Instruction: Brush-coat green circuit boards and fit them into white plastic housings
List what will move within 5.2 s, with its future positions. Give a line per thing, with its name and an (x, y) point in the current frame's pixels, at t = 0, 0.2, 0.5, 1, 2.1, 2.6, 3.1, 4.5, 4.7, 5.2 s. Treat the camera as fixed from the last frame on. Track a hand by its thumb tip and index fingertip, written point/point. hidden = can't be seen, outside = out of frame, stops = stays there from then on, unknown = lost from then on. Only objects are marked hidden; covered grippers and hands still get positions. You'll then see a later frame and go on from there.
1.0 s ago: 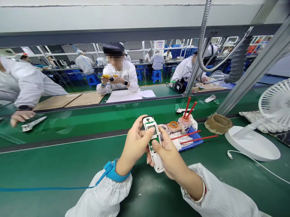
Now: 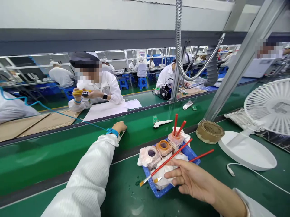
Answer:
white housing with wired green circuit board: (121, 134) (114, 132) (102, 128) stops
white housing with wired green circuit board: (162, 123) (162, 123) (162, 123) (115, 140) (81, 198) (83, 199) (91, 201) (126, 147) (152, 126) (163, 123)
white housing with wired green circuit board: (188, 105) (188, 105) (188, 105) (188, 105) (188, 105) (188, 105) (188, 105) (188, 105) (169, 112) (145, 122)
red-handled brush: (167, 162) (176, 163) (172, 192) (204, 151) (207, 198) (201, 203) (206, 192) (219, 146) (234, 141) (236, 146)
left hand: (128, 120)/(126, 118) (144, 118)/(143, 117) (159, 122)/(157, 122) (123, 129)/(122, 127) (122, 161)/(123, 155) (125, 164)/(127, 159) (129, 169)/(131, 163) (131, 128)/(136, 129) (153, 115)/(156, 119) (148, 116)/(146, 115)
right hand: (171, 159)/(167, 168) (170, 159)/(169, 173) (174, 203)/(167, 210) (173, 154)/(175, 166) (177, 174)/(179, 186) (187, 190)/(188, 208) (192, 179)/(183, 184) (223, 144)/(215, 144) (244, 141)/(240, 141) unknown

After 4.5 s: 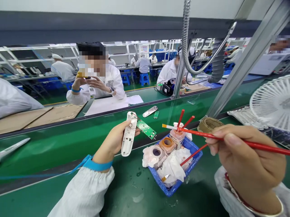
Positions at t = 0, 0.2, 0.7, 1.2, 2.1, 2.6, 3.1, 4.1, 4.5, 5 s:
white housing with wired green circuit board: (129, 134) (154, 119) (166, 116) (166, 116) (166, 116) hidden hidden hidden hidden hidden
white housing with wired green circuit board: (150, 112) (148, 114) (146, 117) (130, 127) (136, 170) hidden hidden hidden hidden hidden
red-handled brush: (222, 139) (236, 134) (236, 139) (237, 145) (224, 164) (187, 201) (187, 182) (185, 172) stops
left hand: (133, 122)/(138, 123) (155, 110)/(158, 114) (149, 111)/(147, 110) (132, 119)/(132, 120) (146, 147)/(146, 145) (112, 156)/(112, 145) (77, 196)/(82, 174) outside (123, 202)/(113, 158) (115, 185)/(128, 168)
right hand: (226, 137)/(218, 137) (248, 135)/(245, 134) unknown

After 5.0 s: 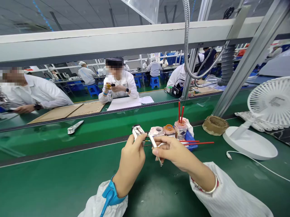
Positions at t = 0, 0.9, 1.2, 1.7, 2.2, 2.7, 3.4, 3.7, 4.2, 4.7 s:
white housing with wired green circuit board: (140, 139) (144, 149) (145, 153) (144, 149) (146, 154) (145, 153) (152, 152) (151, 151) (148, 156) (145, 162)
left hand: (139, 142)/(146, 135) (143, 145)/(151, 138) (151, 149)/(153, 136) (146, 144)/(152, 142) (151, 146)/(156, 140) (149, 144)/(154, 142) (149, 148)/(144, 128) (140, 141)/(135, 127) (143, 142)/(148, 133) (142, 145)/(148, 135)
right hand: (152, 151)/(148, 141) (148, 149)/(149, 141) (153, 146)/(153, 141) (146, 153)/(150, 142) (151, 147)/(153, 143) (150, 148)/(151, 144) (148, 150)/(150, 142) (148, 149)/(151, 136) (148, 152)/(150, 138) (148, 154)/(148, 140)

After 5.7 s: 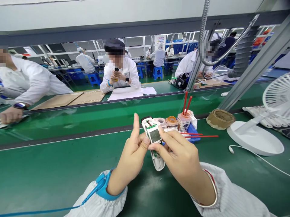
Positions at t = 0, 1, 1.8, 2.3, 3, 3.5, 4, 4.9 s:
white housing with wired green circuit board: (154, 143) (149, 144) (151, 136) (150, 125) (143, 105) (138, 109) stops
red-handled brush: (187, 134) (187, 134) (187, 134) (187, 134) (178, 120) (194, 119) (220, 113) (196, 100)
left hand: (149, 135)/(138, 116) (149, 131)/(142, 116) (151, 123)/(144, 113) (149, 115)/(143, 106) (147, 105)/(146, 103) (132, 112)/(131, 115) (144, 102)/(145, 103) (141, 104)/(145, 101)
right hand: (153, 144)/(156, 129) (144, 142)/(149, 130) (148, 131)/(147, 136) (149, 127)/(147, 132) (187, 131)/(182, 131) (176, 130)/(174, 136) (226, 115)/(215, 121) (171, 115)/(172, 122)

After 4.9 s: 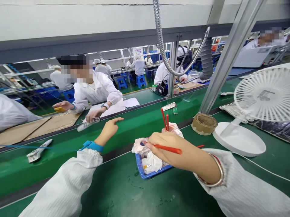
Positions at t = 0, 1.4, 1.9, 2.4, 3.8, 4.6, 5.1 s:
white housing with wired green circuit board: (169, 107) hidden (122, 130) (104, 168) (117, 170) (107, 155) (116, 139)
red-handled brush: (162, 147) (246, 109) (261, 144) hidden hidden (158, 158) (154, 160)
right hand: (148, 145)/(152, 151) (249, 101)/(233, 109) unknown

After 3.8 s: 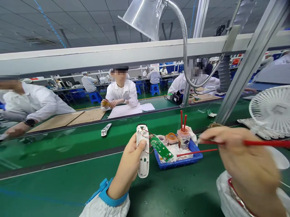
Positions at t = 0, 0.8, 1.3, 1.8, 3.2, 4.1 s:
white housing with wired green circuit board: (143, 151) (132, 142) (135, 134) (149, 124) (128, 129) (128, 129)
white housing with wired green circuit board: (212, 115) (212, 115) (212, 115) (212, 115) (184, 107) (162, 143)
red-handled brush: hidden (174, 150) (170, 151) (170, 150) (222, 163) (213, 137)
left hand: (147, 138)/(148, 134) (131, 135)/(129, 128) (138, 125)/(132, 116) (152, 113)/(151, 112) (168, 105)/(167, 105) (151, 146)/(151, 134)

